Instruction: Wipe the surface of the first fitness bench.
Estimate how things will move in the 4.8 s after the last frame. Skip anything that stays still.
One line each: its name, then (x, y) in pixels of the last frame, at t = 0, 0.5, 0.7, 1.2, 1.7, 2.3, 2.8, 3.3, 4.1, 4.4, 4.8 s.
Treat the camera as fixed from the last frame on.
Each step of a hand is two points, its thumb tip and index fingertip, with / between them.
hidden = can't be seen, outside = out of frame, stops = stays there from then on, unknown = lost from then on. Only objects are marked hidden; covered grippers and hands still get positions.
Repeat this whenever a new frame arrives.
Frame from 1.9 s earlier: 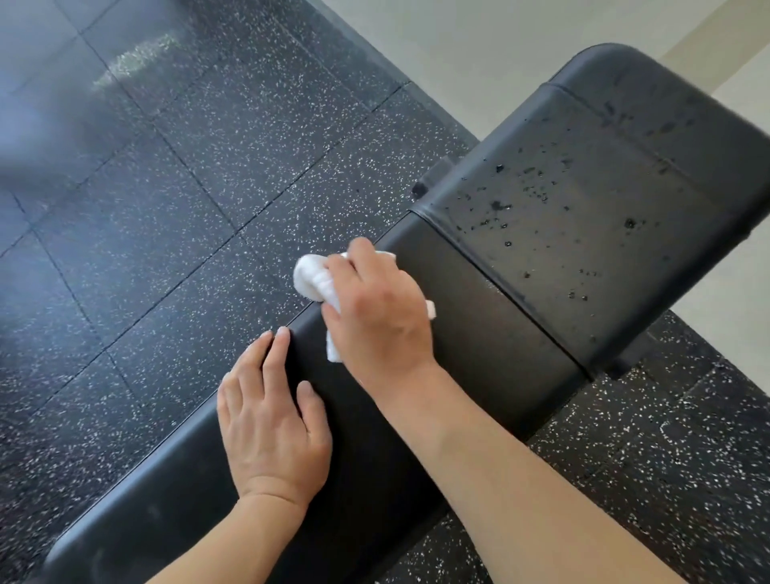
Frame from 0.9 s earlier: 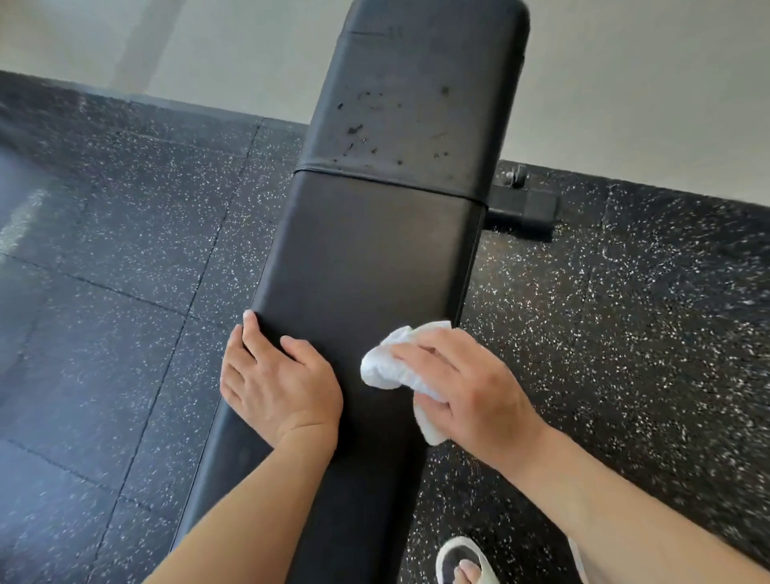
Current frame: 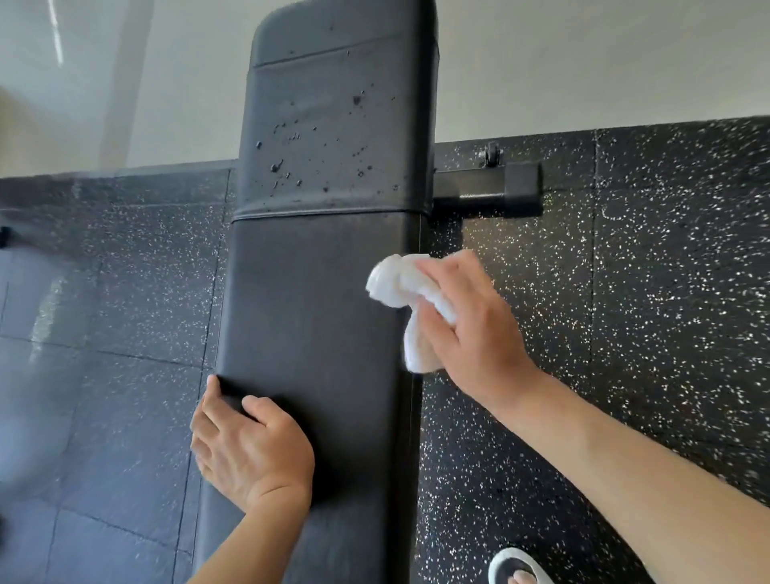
white cleaning cloth: (415, 295) (410, 430) (413, 392) (406, 347) (410, 315) outside (412, 513) outside outside (358, 469) (303, 342)
left hand: (246, 403)/(210, 383) (244, 401)/(212, 385) (246, 401)/(213, 383) (247, 399)/(215, 381) (243, 397)/(207, 380) (297, 531)/(272, 472) (299, 529)/(273, 472) stops
right hand: (429, 301)/(412, 268) (418, 441)/(413, 401) (417, 400)/(412, 369) (420, 359)/(413, 330) (420, 327)/(419, 311) outside (422, 523)/(422, 501) outside outside (380, 491)/(372, 452) (332, 339)/(316, 317)

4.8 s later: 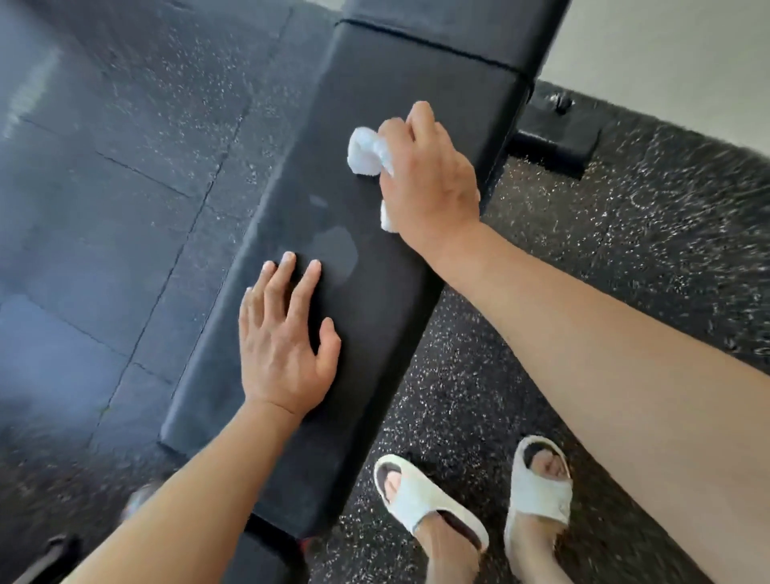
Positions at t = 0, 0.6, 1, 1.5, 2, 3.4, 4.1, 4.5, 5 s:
white cleaning cloth: (377, 159) (331, 194) (176, 412) (176, 379) (237, 226) (143, 453) (172, 383) (246, 218) (258, 161)
left hand: (321, 319)/(308, 264) (250, 389)/(234, 352) (180, 466)/(164, 434) (179, 463)/(161, 437) (186, 424)/(162, 423) (220, 446)/(191, 444) (228, 415)/(205, 392) (261, 277)/(253, 250) (308, 186)/(298, 178)
right hand: (406, 166)/(397, 141) (364, 207)/(352, 183) (207, 421)/(182, 402) (190, 382)/(183, 366) (245, 218)/(242, 211) (142, 445)/(148, 444) (172, 375)/(164, 385) (246, 207)/(243, 219) (258, 155)/(261, 152)

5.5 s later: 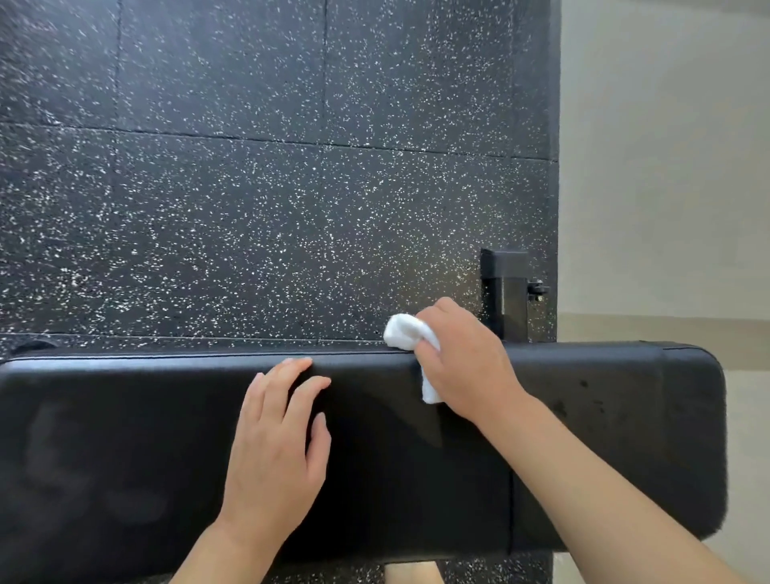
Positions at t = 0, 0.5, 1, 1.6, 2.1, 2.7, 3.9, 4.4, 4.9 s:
white cleaning cloth: (415, 338) (126, 349) outside outside (24, 424) (336, 370) (490, 338) (494, 338) (528, 478)
left hand: (315, 417)/(321, 383) (97, 465)/(98, 427) outside/(4, 520) outside (5, 506)/(13, 468) (291, 415)/(303, 376) (424, 384)/(422, 345) (427, 380)/(425, 345) (470, 419)/(470, 369)
right hand: (422, 336)/(422, 335) (131, 351)/(137, 341) outside outside (50, 419)/(18, 411) (351, 382)/(341, 353) (509, 350)/(502, 325) (511, 352)/(501, 328) (546, 498)/(535, 466)

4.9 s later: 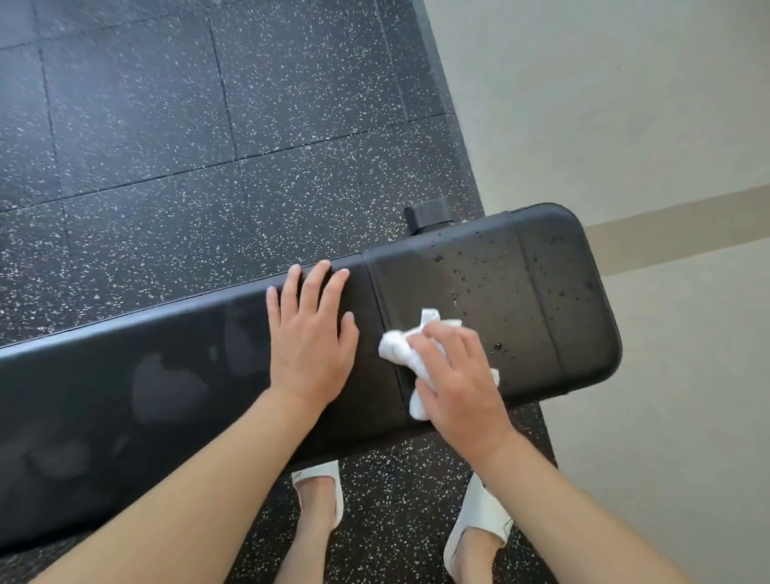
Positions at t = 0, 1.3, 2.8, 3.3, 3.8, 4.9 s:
white cleaning cloth: (411, 355) (349, 258) (408, 230) (443, 360) (397, 321) (501, 342)
right hand: (431, 368)/(416, 343) (363, 268)/(360, 252) (407, 220)/(422, 226) (443, 354)/(450, 356) (411, 313)/(418, 313) (510, 335)/(516, 334)

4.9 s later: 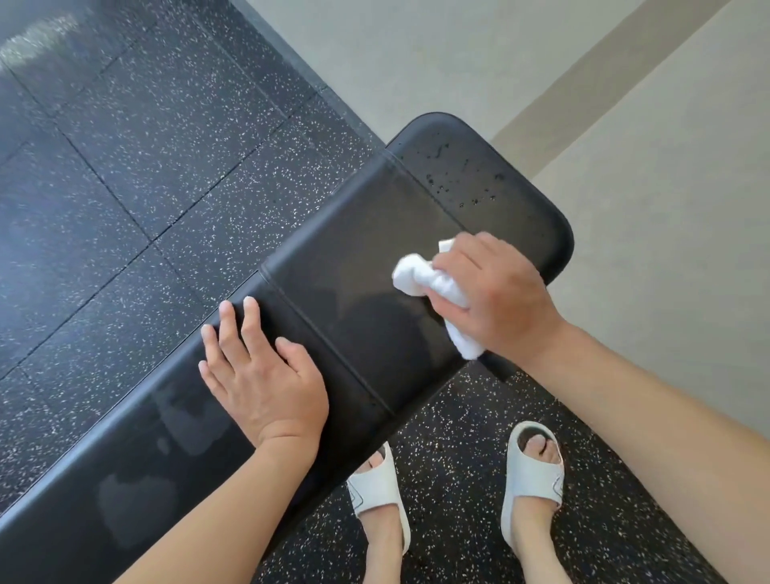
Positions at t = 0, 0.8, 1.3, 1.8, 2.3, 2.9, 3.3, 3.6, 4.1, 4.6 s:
white cleaning cloth: (436, 283) (438, 294) (350, 307) (503, 286) (450, 374) (438, 390) (455, 328) (446, 323) (368, 232) (260, 263)
left hand: (279, 346)/(243, 308) (281, 344)/(243, 308) (279, 343)/(243, 303) (368, 336)/(388, 289) (373, 318)/(396, 270) (373, 320)/(395, 271) (377, 319)/(395, 271) (381, 319)/(400, 270) (333, 297)/(320, 262) (248, 314)/(233, 295)
right hand: (439, 272)/(446, 267) (438, 284)/(448, 279) (367, 302)/(373, 302) (504, 286)/(515, 287) (445, 368)/(458, 363) (430, 383)/(449, 376) (461, 331)/(467, 325) (456, 325)/(461, 320) (369, 233)/(380, 220) (255, 260)/(268, 251)

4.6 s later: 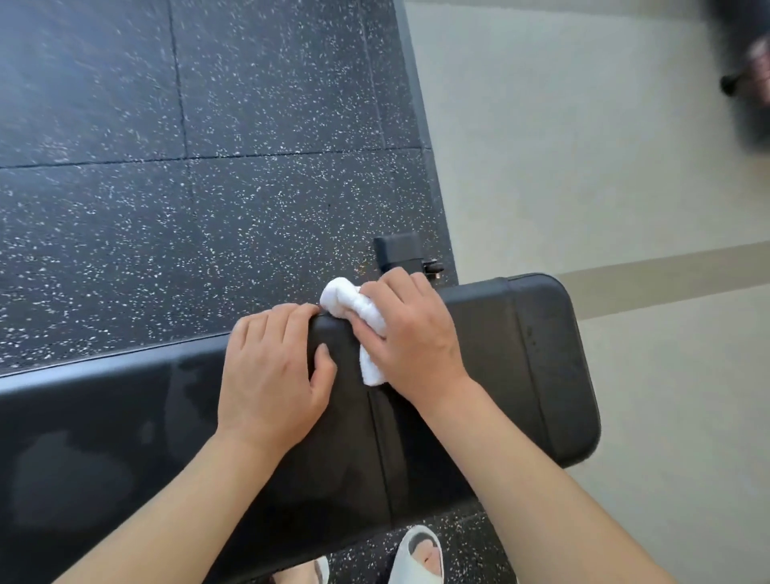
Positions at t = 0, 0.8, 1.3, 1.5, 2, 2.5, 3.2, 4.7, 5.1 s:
white cleaning cloth: (359, 311) (427, 276) (319, 297) (385, 310) (478, 423) (547, 426) (539, 365) (528, 272) (515, 269)
left hand: (317, 347)/(306, 315) (317, 347)/(306, 311) (317, 346)/(300, 313) (318, 345)/(304, 312) (372, 365)/(385, 319) (485, 317)/(474, 283) stops
right hand: (359, 307)/(371, 304) (421, 272)/(444, 282) (309, 285)/(333, 293) (387, 300)/(401, 309) (485, 418)/(489, 417) (548, 430)/(551, 416) (548, 369)/(545, 360) (528, 263)/(532, 260) (510, 267)/(514, 264)

